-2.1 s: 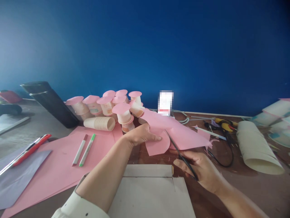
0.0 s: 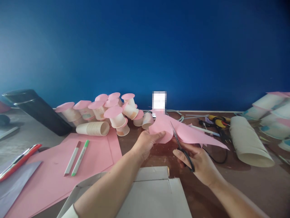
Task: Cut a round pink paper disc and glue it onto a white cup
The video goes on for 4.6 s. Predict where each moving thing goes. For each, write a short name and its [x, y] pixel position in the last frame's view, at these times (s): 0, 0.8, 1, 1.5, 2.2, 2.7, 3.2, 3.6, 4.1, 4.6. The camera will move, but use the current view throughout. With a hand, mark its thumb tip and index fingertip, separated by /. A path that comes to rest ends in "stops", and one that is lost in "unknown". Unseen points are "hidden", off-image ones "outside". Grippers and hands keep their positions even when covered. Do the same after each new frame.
pink paper sheet: [177, 130] [176, 130] [176, 130] [176, 130] [176, 130] [175, 130] [174, 131] [171, 131] stops
right hand: [173, 151]/[170, 147] [174, 150]/[170, 144] [174, 150]/[170, 144] [173, 151]/[170, 145] [174, 150]/[170, 145] [174, 152]/[170, 145] [170, 155]/[166, 147] [170, 153]/[167, 150] [170, 151]/[167, 143] [170, 153]/[173, 161]

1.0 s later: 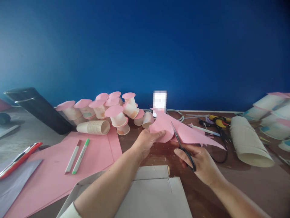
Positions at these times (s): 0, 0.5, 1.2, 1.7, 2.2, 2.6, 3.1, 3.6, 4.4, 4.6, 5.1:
pink paper sheet: [177, 130] [177, 130] [176, 130] [176, 130] [174, 130] [172, 131] [171, 130] stops
left hand: [168, 130]/[164, 126] [167, 130]/[164, 127] [166, 129]/[163, 126] [166, 130]/[162, 125] [163, 129]/[162, 127] [162, 131]/[161, 128] [163, 131]/[160, 127] [163, 133]/[162, 129] [162, 134]/[161, 129] [161, 135]/[160, 130] [161, 135]/[159, 131]
right hand: [175, 149]/[170, 144] [174, 150]/[170, 144] [174, 149]/[170, 144] [174, 151]/[170, 144] [170, 154]/[167, 146] [170, 152]/[168, 150] [171, 150]/[168, 142] [171, 152]/[174, 160] [172, 153]/[169, 151] stops

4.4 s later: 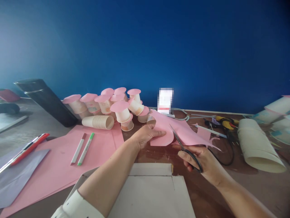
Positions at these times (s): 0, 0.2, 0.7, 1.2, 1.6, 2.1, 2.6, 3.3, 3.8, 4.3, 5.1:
pink paper sheet: [176, 129] [175, 129] [175, 129] [176, 130] [175, 131] [175, 134] [174, 134] [175, 133] [179, 134] stops
black-handled scissors: [184, 149] [183, 149] [183, 149] [183, 150] [181, 154] [196, 169] [193, 163] [186, 155] [186, 153] stops
left hand: [168, 133]/[166, 128] [167, 133]/[165, 128] [167, 133]/[164, 129] [166, 132]/[162, 129] [166, 130]/[162, 127] [167, 134]/[156, 133] [167, 135]/[158, 134] [171, 137]/[165, 136] [171, 136]/[163, 133] [172, 137]/[162, 136] [173, 137]/[165, 134]
right hand: [177, 152]/[173, 149] [177, 151]/[173, 150] [177, 153]/[173, 148] [176, 154]/[173, 148] [176, 160]/[173, 159] [191, 178]/[192, 177] [190, 172]/[189, 171] [183, 159]/[181, 162] [181, 157]/[176, 155] [181, 158]/[176, 155] [180, 157]/[175, 152]

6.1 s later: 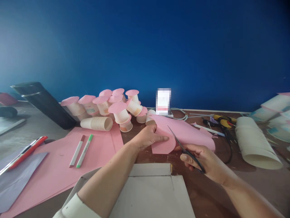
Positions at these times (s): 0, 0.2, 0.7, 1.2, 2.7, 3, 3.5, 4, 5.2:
pink paper sheet: [177, 133] [177, 133] [177, 133] [176, 133] [174, 134] [174, 134] [173, 133] [171, 131] [167, 132]
left hand: [170, 138]/[163, 133] [170, 138]/[163, 133] [171, 139]/[160, 134] [170, 140]/[154, 133] [167, 135]/[164, 133] [167, 135]/[165, 133] [166, 135]/[165, 131] [166, 136]/[167, 133] [165, 138]/[162, 134]
right hand: [180, 158]/[176, 155] [179, 157]/[174, 152] [179, 157]/[173, 152] [179, 159]/[174, 152] [179, 166]/[181, 166] [178, 166]/[182, 166] [178, 165]/[183, 166] [178, 166]/[184, 168] [178, 167]/[179, 168]

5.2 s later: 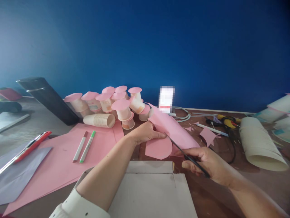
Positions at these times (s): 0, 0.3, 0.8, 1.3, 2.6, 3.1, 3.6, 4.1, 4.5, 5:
left hand: [168, 136]/[164, 132] [171, 134]/[169, 125] [174, 133]/[169, 130] [174, 136]/[169, 132] [175, 139]/[171, 135] [175, 139]/[170, 136] [173, 140]/[166, 136] [172, 141]/[167, 135] [172, 141]/[167, 135] [172, 141]/[163, 137]
right hand: [181, 165]/[181, 167] [181, 161]/[179, 161] [183, 160]/[184, 160] [182, 161]/[185, 162] [182, 163]/[187, 164] stops

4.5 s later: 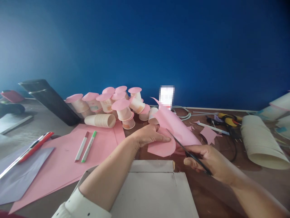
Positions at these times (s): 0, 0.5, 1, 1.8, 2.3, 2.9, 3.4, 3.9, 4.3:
pink paper sheet: [172, 128] [173, 127] [174, 121] [186, 115] [188, 120] [187, 121] [185, 122] [186, 122] [188, 121]
black-handled scissors: [188, 152] [187, 151] [184, 142] [180, 126] [180, 131] stops
left hand: [172, 140]/[167, 134] [172, 140]/[163, 136] [173, 131]/[169, 126] [166, 115]/[168, 114] [172, 116]/[170, 116] unknown
right hand: [183, 161]/[187, 165] [182, 162]/[188, 164] [177, 148]/[179, 149] [173, 127]/[171, 123] [174, 132]/[170, 126] [173, 134]/[168, 131] [173, 134]/[168, 130] stops

